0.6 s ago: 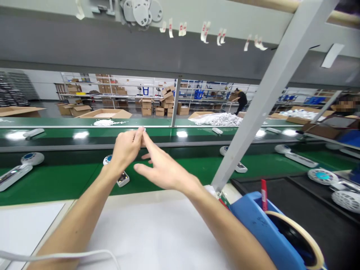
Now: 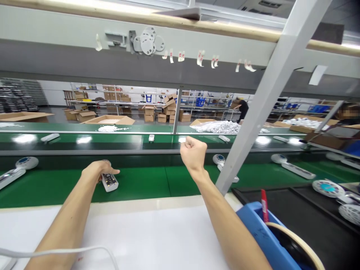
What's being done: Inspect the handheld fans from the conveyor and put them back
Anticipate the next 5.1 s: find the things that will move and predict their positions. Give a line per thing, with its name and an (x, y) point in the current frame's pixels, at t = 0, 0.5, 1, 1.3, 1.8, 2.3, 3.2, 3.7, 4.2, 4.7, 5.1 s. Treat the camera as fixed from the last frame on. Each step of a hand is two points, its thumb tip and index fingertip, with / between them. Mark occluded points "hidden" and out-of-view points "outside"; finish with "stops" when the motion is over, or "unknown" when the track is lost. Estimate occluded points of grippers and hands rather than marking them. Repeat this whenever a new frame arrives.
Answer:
white handheld fan with blue hub: (109, 174) (102, 172) (109, 164) (112, 146) (115, 128) (104, 122) (109, 126) (115, 127) (121, 128) (125, 132) (127, 135)
white handheld fan with blue hub: (224, 167) (224, 167) (204, 167) (198, 170) (182, 169) (138, 137) hidden hidden (159, 133) (159, 134) (168, 132)
right hand: (185, 145)/(192, 149) (194, 153)/(196, 155) (195, 169)/(205, 164) (192, 170)/(206, 161) (184, 174)/(189, 169) (172, 145)/(172, 136) (168, 151)/(179, 115) (170, 153)/(179, 116) (173, 153)/(179, 116) (173, 153)/(175, 117) (176, 149)/(180, 117)

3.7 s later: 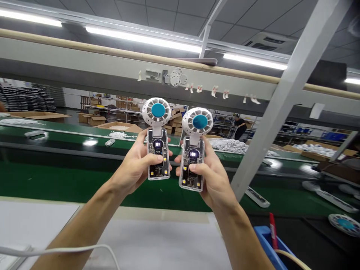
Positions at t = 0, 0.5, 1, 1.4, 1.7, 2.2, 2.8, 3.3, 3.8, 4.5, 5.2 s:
white handheld fan with blue hub: (157, 140) (161, 141) (161, 144) (163, 147) (138, 151) (142, 145) (156, 153) (148, 178) (135, 180) (83, 174) (83, 174)
white handheld fan with blue hub: (195, 149) (196, 150) (194, 150) (198, 149) (226, 167) (217, 174) (185, 159) (176, 178) (114, 172) stops
white handheld fan with blue hub: (256, 197) (256, 197) (256, 197) (256, 197) (256, 197) (256, 197) (256, 197) (256, 197) (256, 197) (185, 178) (186, 151)
left hand: (167, 157)/(159, 132) (168, 159)/(162, 135) (170, 161)/(167, 139) (173, 159)/(169, 143) (159, 145)/(152, 145) (156, 147)/(141, 131) (157, 151)/(149, 136) (149, 173)/(146, 159) (138, 172)/(133, 163) (147, 168)/(146, 161) (172, 176)/(173, 145)
right hand: (188, 165)/(194, 133) (191, 164)/(195, 134) (191, 164)/(192, 134) (194, 161)/(196, 134) (206, 162)/(207, 158) (208, 156)/(206, 151) (174, 160)/(178, 155) (167, 178)/(171, 172) (171, 186)/(171, 179) (174, 185)/(177, 181) (177, 160)/(182, 141)

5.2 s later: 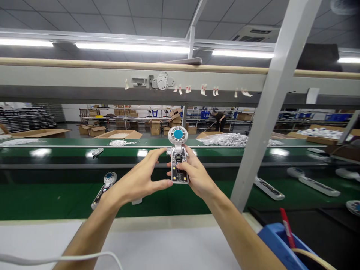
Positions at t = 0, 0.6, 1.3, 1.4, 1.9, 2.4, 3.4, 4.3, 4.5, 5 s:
white handheld fan with blue hub: (179, 155) hidden hidden hidden (169, 160) (172, 159) hidden (153, 192) stops
white handheld fan with blue hub: (268, 188) (268, 188) (268, 188) (268, 188) (268, 188) (268, 188) (268, 188) (268, 188) (183, 187) (177, 169)
left hand: (172, 182)/(169, 149) (179, 200)/(174, 145) (177, 201)/(176, 145) (177, 201)/(176, 145) (176, 200)/(176, 145) (178, 202)/(176, 145) (145, 154)/(147, 163) (152, 157)/(149, 166) (155, 162)/(153, 168) (176, 173)/(172, 166)
right hand: (175, 164)/(179, 143) (172, 170)/(176, 139) (172, 172)/(173, 141) stops

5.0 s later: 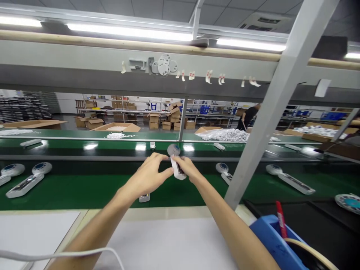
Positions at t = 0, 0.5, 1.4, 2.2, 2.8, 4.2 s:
white handheld fan with blue hub: (177, 162) (169, 155) (125, 138) (120, 137) hidden hidden
white handheld fan with blue hub: (226, 174) (226, 174) (193, 175) (164, 143) hidden (178, 146)
left hand: (175, 166)/(171, 158) (163, 151)/(165, 152) (152, 148)/(148, 131) (155, 150)/(152, 133) (156, 153)/(153, 133) (163, 160)/(160, 137)
right hand: (172, 158)/(174, 164) (187, 146)/(186, 150) (192, 177)/(194, 174) (179, 155)/(181, 133) (178, 157)/(186, 126) (183, 160)/(185, 125)

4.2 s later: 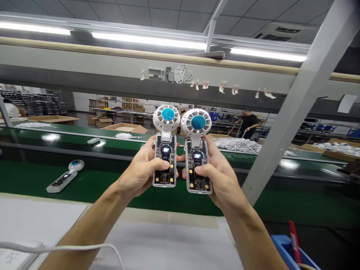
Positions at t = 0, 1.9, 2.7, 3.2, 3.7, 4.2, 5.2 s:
white handheld fan with blue hub: (166, 146) hidden (154, 181) (144, 182) (133, 181) stops
white handheld fan with blue hub: hidden hidden (200, 182) (199, 190) (187, 188) stops
white handheld fan with blue hub: (261, 199) (261, 199) (261, 199) (261, 199) (171, 185) (173, 160) (185, 170)

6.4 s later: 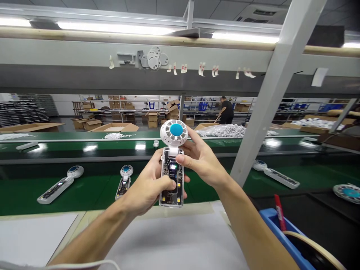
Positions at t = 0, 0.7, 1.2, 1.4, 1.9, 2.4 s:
white handheld fan with blue hub: (173, 163) (166, 159) (179, 154) (183, 152) (192, 149) (175, 175)
left hand: (181, 183)/(177, 155) (182, 169)/(166, 147) (142, 141)/(150, 144) (131, 138)/(138, 140) (136, 142)/(141, 145) (137, 144)/(142, 148)
right hand: (175, 157)/(176, 124) (179, 147)/(167, 141) unknown

